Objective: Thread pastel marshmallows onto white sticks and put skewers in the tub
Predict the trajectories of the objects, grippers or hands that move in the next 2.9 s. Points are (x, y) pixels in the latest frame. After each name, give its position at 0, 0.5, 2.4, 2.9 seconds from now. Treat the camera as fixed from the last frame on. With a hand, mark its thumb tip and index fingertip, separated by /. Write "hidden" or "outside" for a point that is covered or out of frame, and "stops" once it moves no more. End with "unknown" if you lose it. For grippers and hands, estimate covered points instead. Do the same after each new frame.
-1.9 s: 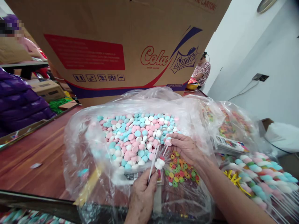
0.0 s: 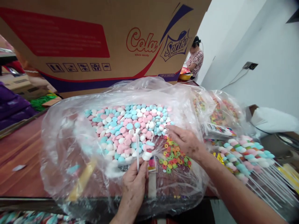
right hand: (168, 134)/(162, 130) (171, 142)/(169, 145) (198, 126)/(196, 130) (184, 141)/(178, 140)

